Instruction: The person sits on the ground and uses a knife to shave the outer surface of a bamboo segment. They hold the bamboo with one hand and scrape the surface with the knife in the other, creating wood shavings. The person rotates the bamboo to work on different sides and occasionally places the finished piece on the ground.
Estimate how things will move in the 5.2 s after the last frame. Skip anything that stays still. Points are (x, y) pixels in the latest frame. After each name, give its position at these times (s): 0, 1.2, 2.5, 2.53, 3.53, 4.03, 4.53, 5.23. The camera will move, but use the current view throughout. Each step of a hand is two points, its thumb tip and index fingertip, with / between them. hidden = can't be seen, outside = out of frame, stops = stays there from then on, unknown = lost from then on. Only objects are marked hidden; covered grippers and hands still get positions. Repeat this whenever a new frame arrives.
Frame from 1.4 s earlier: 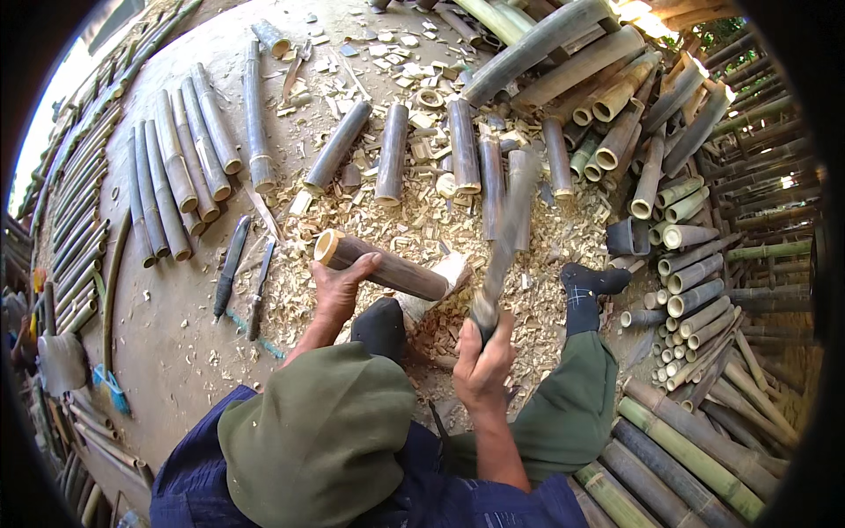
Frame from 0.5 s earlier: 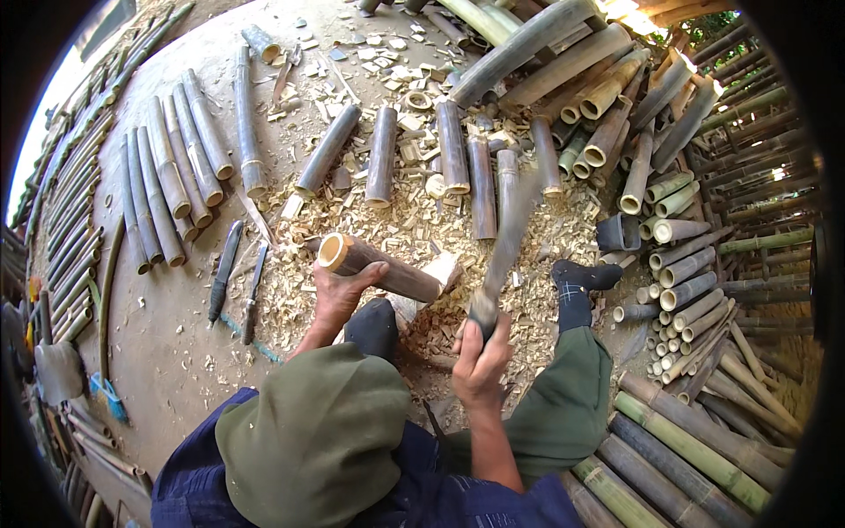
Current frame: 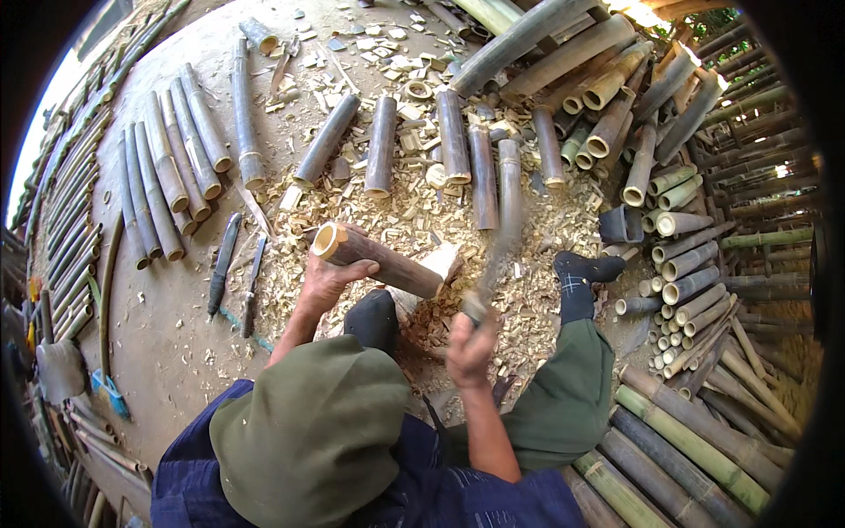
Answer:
dark brown bamboo segment: (379, 261) (367, 254) (361, 259) (366, 260) (381, 276) (388, 277) (402, 191) (416, 134)
large knife with dark handle: (490, 275) (468, 244) (447, 253) (465, 246) (461, 288) (444, 282) stops
left hand: (374, 269)/(361, 236) (353, 241)/(346, 235) (349, 252)/(338, 239) (352, 252)/(341, 238) (353, 306)/(360, 257) (364, 309)/(378, 259) (409, 189)/(387, 183) (413, 334)/(423, 316)
right hand: (452, 306)/(457, 310) (454, 302)/(467, 301) (445, 307)/(460, 309) (450, 306)/(464, 307) (445, 311)/(457, 312) (440, 319)/(450, 326) (435, 315)/(435, 329) (457, 308)/(466, 281)

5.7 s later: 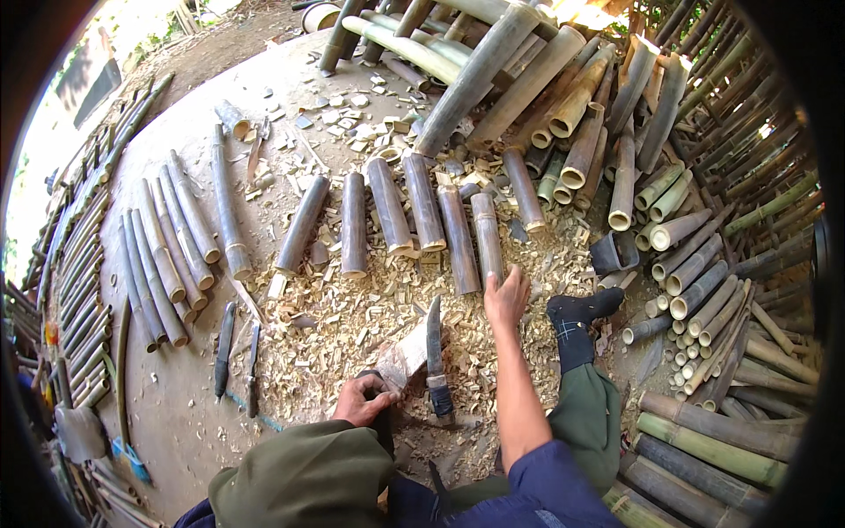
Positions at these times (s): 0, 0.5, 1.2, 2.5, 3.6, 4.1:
pale gray-brown bamboo segment: (488, 240) (484, 267) (345, 335) (357, 337) (372, 340) (361, 349)
left hand: (395, 392)/(388, 395) (379, 364)/(378, 354) (340, 314)/(328, 304) (349, 322)/(339, 316) (357, 323)/(347, 317) (356, 339)/(338, 313)
right hand: (493, 275)/(511, 270) (487, 293)/(474, 292) (430, 403)/(442, 391) (434, 387)/(447, 387) stops

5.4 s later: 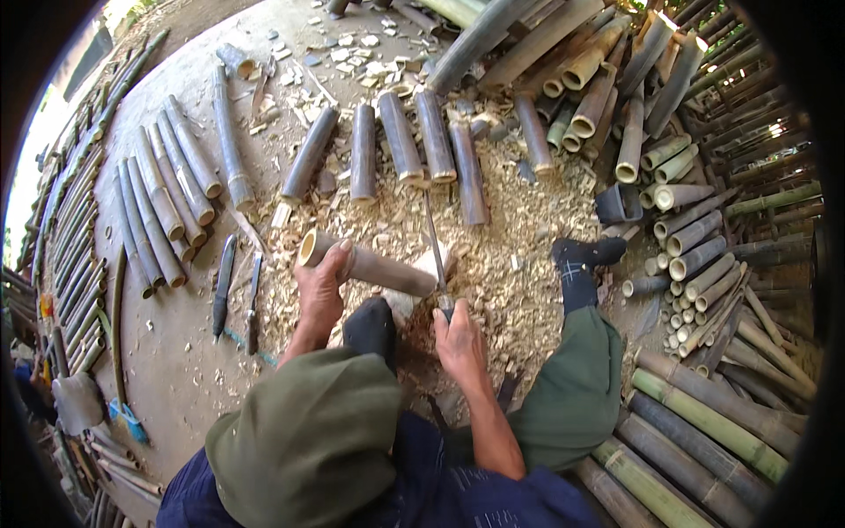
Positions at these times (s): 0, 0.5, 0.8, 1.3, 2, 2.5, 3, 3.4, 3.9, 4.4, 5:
pale gray-brown bamboo segment: (370, 265) (368, 267) (375, 265) (369, 267) (379, 270) (372, 267) (364, 268) (369, 270) (373, 284) (380, 288) (373, 259)
large knife with dark handle: (437, 259) (452, 260) (438, 263) (449, 260) (442, 279) (439, 261) (452, 256) (448, 256) (466, 258) (444, 284) (470, 255)
left hand: (351, 248)/(340, 240) (351, 250)/(338, 243) (360, 250)/(345, 239) (351, 250)/(330, 238) (363, 270)/(345, 243) (357, 258)/(334, 241) (342, 261)/(326, 241) (348, 287)/(336, 246) (338, 324)/(343, 272) (341, 318)/(351, 268) (364, 257)/(349, 228)

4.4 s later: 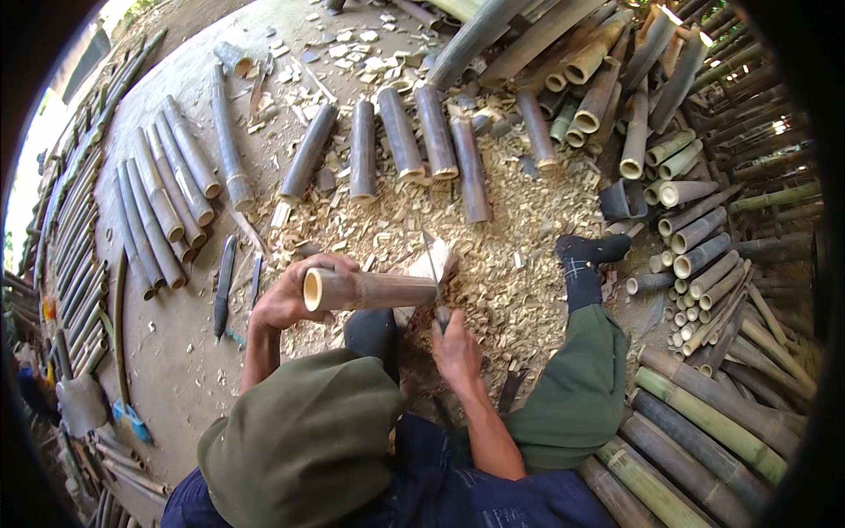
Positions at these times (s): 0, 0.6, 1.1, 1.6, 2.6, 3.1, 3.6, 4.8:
pale gray-brown bamboo segment: (371, 290) (363, 261) (365, 275) (347, 275) (364, 237) (358, 263) stops
large knife with dark handle: (436, 282) (461, 254) (457, 255) (450, 276) (437, 279) (441, 291) (452, 251) (445, 261)
left hand: (333, 322)/(341, 271) (353, 259)/(337, 231) (359, 291)/(343, 252) (330, 308)/(327, 302) (352, 229)/(339, 216) (327, 234)/(322, 235) (339, 236)/(327, 237) (348, 251)/(339, 243)
right hand: (437, 322)/(451, 322) (448, 313)/(464, 311) (433, 311)/(449, 304) (436, 321)/(454, 304) (424, 319)/(438, 318) (438, 322)/(449, 319) (442, 311)/(458, 299) (439, 312)/(455, 307)

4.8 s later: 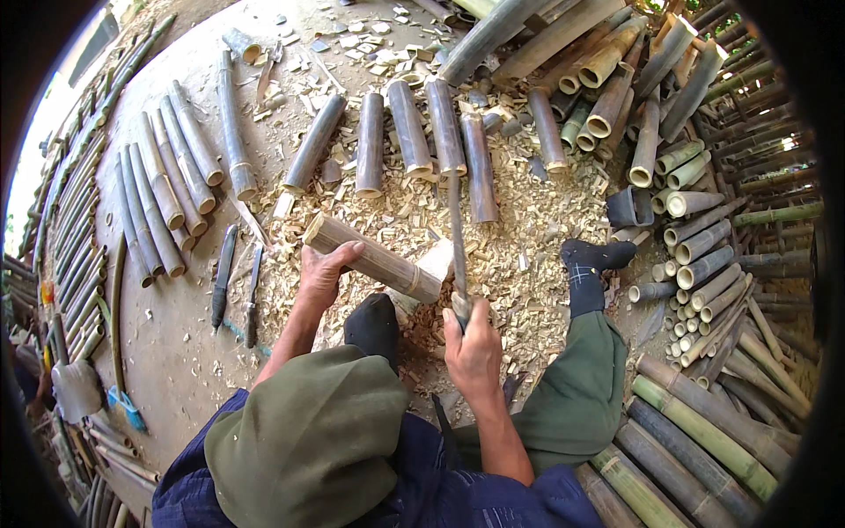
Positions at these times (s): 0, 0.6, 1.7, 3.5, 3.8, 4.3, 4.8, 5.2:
large knife with dark handle: (458, 261) (438, 274) (466, 288) (444, 259) (460, 289) (444, 264) (447, 264) (442, 269)
left hand: (359, 245)/(351, 235) (360, 240)/(348, 234) (374, 241)/(358, 234) (356, 251)/(341, 234) (367, 266)/(353, 237) (361, 247)/(344, 228) (342, 260)/(328, 239) (347, 246)/(331, 227)

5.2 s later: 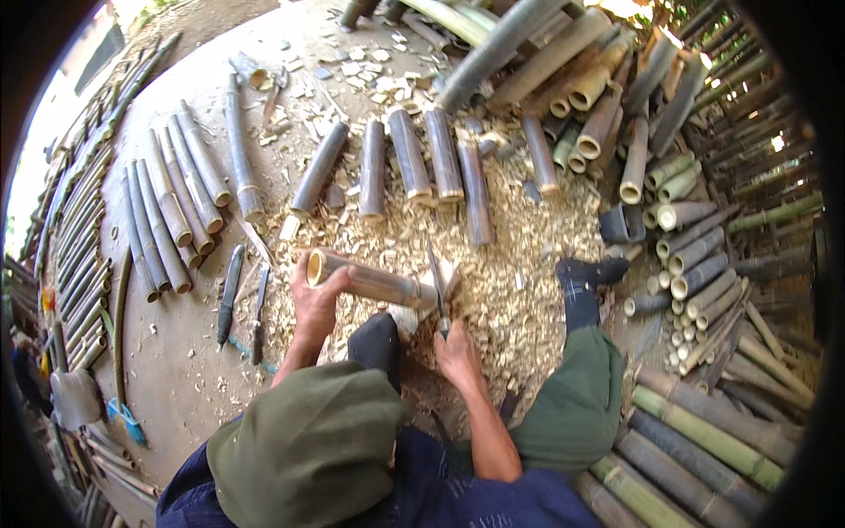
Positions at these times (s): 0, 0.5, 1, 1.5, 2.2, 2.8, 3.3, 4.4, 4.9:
pale gray-brown bamboo segment: (374, 281) (370, 286) (371, 292) (370, 297) (380, 301) (370, 288) (388, 297) (400, 297) (396, 299)
large knife with dark handle: (438, 290) (441, 282) (448, 273) (463, 268) (444, 301) (450, 294) (449, 286) (444, 301) (434, 294)
left hand: (349, 268)/(334, 251) (340, 290)/(324, 265) (347, 297)/(332, 266) (349, 310)/(340, 279) (339, 329)/(346, 296) (335, 275)/(320, 252) (375, 319)/(357, 274) (392, 316)/(381, 277) (397, 312)/(369, 279)

